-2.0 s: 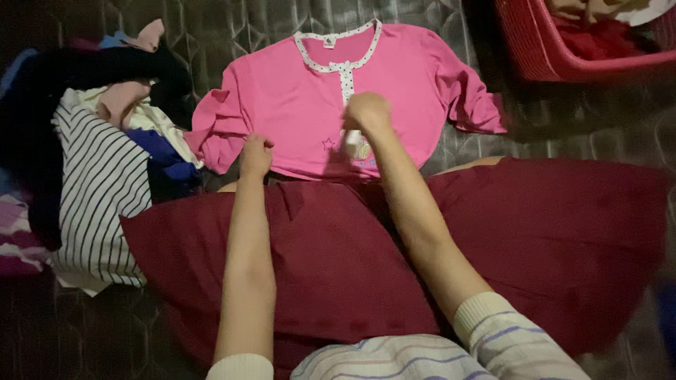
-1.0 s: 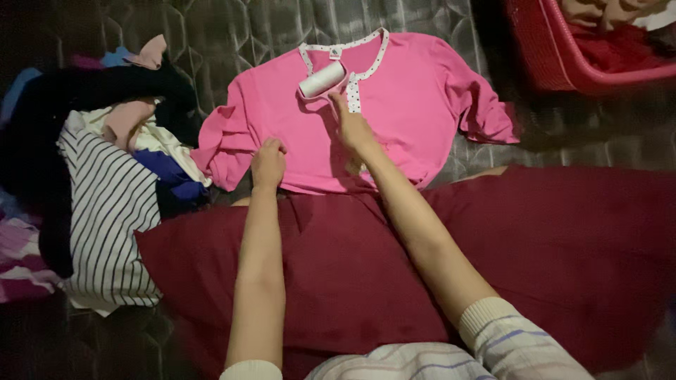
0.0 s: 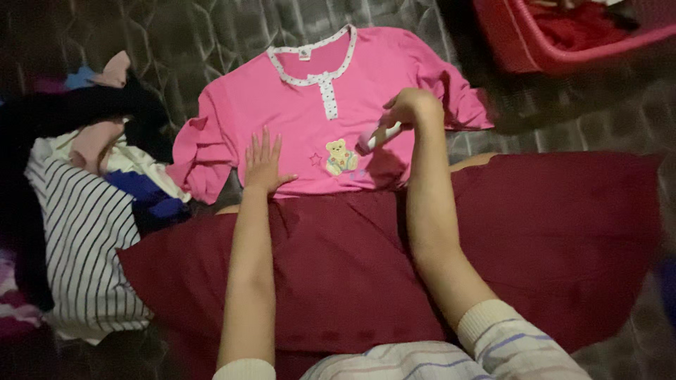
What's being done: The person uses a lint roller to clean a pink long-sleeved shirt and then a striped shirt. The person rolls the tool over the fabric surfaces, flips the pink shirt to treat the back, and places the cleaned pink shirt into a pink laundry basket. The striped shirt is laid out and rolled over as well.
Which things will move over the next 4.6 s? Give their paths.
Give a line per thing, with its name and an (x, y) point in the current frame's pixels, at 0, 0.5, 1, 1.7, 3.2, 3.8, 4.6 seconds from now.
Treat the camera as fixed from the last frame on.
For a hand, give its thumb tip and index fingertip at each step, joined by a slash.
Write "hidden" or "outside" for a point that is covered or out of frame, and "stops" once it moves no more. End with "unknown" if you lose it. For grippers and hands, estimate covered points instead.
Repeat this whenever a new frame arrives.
pink lint roller: (381, 136) (399, 97) (406, 91) (478, 77) (511, 109) stops
pink long-sleeved shirt with bear print: (325, 118) (325, 118) (325, 118) (318, 123) (319, 74) (317, 78) (325, 99)
left hand: (296, 179)/(278, 134) (295, 179)/(276, 133) (295, 185)/(271, 136) (244, 171)/(217, 160) (260, 129)/(230, 107) (259, 157)/(255, 152) (220, 165)/(221, 163)
right hand: (385, 119)/(382, 104) (409, 101)/(408, 81) (413, 106)/(408, 90) (476, 79)/(484, 69) (408, 74)/(419, 51) (394, 108)/(399, 102) (445, 100)/(444, 97)

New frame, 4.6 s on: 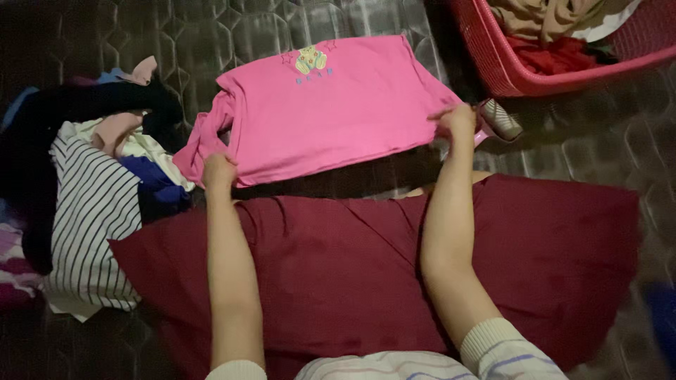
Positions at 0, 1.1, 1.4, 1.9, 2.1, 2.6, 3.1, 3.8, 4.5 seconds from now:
pink lint roller: (496, 123) (449, 97) (371, 130) (385, 149) (376, 108) (399, 146) (424, 153) (430, 160) (360, 134)
left hand: (230, 162)/(232, 160) (304, 190)/(309, 179) (310, 181)/(311, 176) (311, 184)/(310, 173) (324, 181)/(328, 171) (323, 186)/(322, 177) (322, 180)/(317, 176) stops
right hand: (435, 120)/(435, 117) (437, 102)/(431, 99) (386, 115)/(384, 109) (394, 139)/(397, 129) (385, 114)/(385, 105) (405, 135)/(407, 123) (428, 143)/(418, 138) (428, 147)/(439, 147) (379, 144)/(370, 136)

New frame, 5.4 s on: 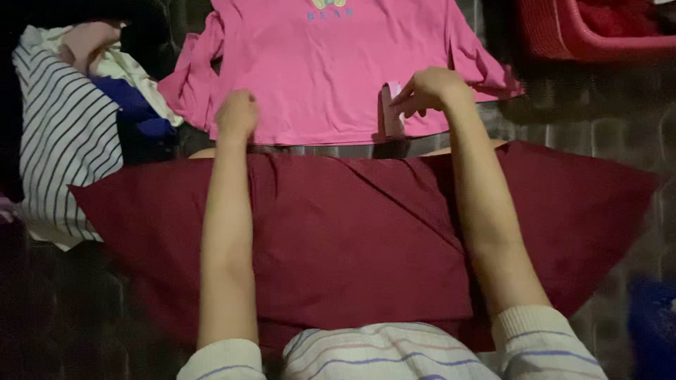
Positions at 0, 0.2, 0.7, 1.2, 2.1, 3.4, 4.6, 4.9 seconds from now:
pink lint roller: (392, 110) (336, 118) (318, 113) (282, 111) (238, 115) (213, 93) (217, 65) (269, 48)
left hand: (253, 108)/(253, 107) (227, 123)/(218, 115) (233, 109)/(226, 107) (219, 105)/(215, 103) (177, 73)/(176, 64) (190, 74)/(188, 64) (204, 74)/(205, 66) (218, 75)/(218, 63)
right hand: (400, 118)/(391, 108) (363, 126)/(350, 115) (335, 120)/(329, 110) (300, 120)/(291, 109) (250, 125)/(246, 117) (229, 117)/(225, 97) (235, 95)/(233, 71) (279, 71)/(278, 52)

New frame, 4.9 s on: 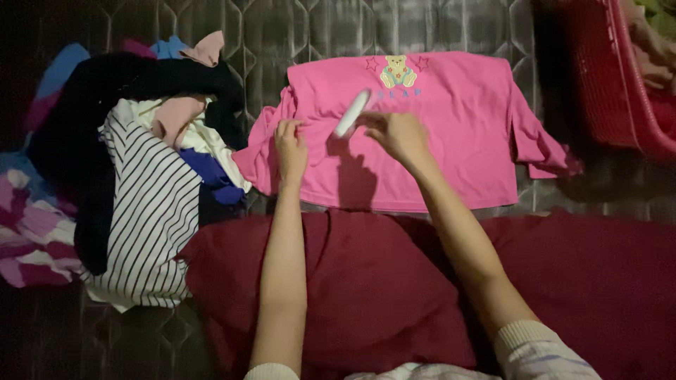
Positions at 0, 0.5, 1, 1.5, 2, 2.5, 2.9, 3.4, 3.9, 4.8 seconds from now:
pink lint roller: (355, 115) (353, 118) (332, 123) (326, 122) (334, 118) (322, 107) (326, 79) (349, 67) (330, 65) (416, 121)
left hand: (300, 134)/(302, 124) (304, 130)/(291, 123) (294, 130)/(282, 121) (291, 136)/(282, 124) (295, 136)/(288, 130) (290, 120)/(290, 114) (312, 124)/(314, 108) (338, 144)/(315, 95) (335, 141)/(306, 96) (375, 136)/(353, 97)
right hand: (362, 135)/(361, 118) (360, 130)/(359, 113) (342, 129)/(344, 113) (328, 132)/(330, 120) (337, 124)/(342, 111) (322, 121)/(330, 98) (346, 94)/(347, 79) (359, 104)/(363, 72) (346, 103)/(347, 70) (423, 121)/(420, 107)

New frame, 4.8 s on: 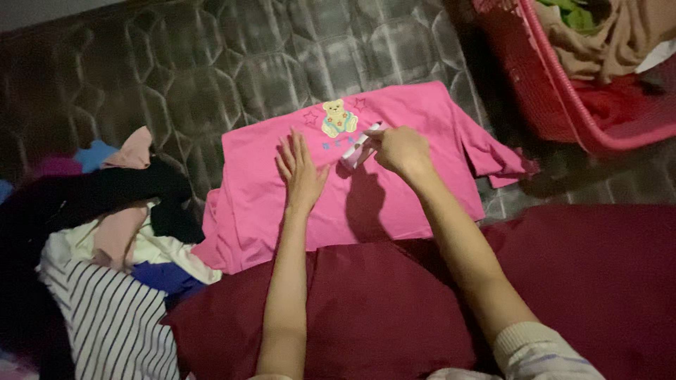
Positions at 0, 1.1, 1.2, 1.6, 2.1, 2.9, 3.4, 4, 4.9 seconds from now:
pink lint roller: (362, 148) (392, 127) (387, 96) (402, 132) (421, 132) (430, 82) (431, 145) (463, 191) (447, 169)
left hand: (328, 167)/(295, 135) (337, 169)/(306, 134) (338, 169)/(306, 133) (334, 169)/(304, 134) (331, 168)/(305, 133) (338, 188)/(312, 149) (358, 214)/(350, 163) (347, 201)/(350, 168) (359, 220)/(353, 202)
right hand: (368, 147)/(363, 132) (401, 133)/(398, 110) (396, 123)/(396, 99) (418, 139)/(414, 115) (432, 142)/(428, 116) (429, 120)/(435, 91) (443, 146)/(437, 127) (471, 176)/(463, 170) (457, 174)/(464, 170)

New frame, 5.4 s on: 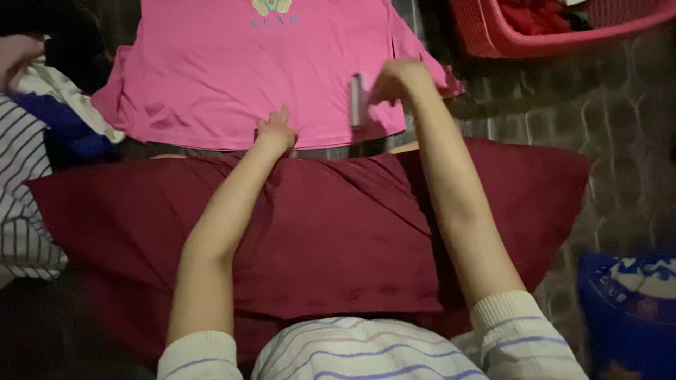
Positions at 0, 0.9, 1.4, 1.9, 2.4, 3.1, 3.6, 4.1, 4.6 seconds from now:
pink lint roller: (359, 100) (367, 113) (354, 119) (319, 125) (379, 104) (316, 102) (299, 118) (289, 124) (261, 122)
left hand: (293, 139)/(290, 133) (292, 145)/(290, 136) (279, 142)/(274, 138) (282, 144)/(280, 139) (285, 144)/(284, 142) (279, 140)/(280, 138) (219, 107)/(220, 108) (169, 76)/(158, 60) (140, 64)/(133, 53)
right hand: (373, 108)/(376, 103) (378, 118)/(378, 113) (372, 125)/(368, 114) (355, 127)/(344, 119) (398, 108)/(401, 105) (337, 111)/(337, 102) (326, 126)/(319, 112) (309, 129)/(308, 115) (273, 127)/(273, 115)

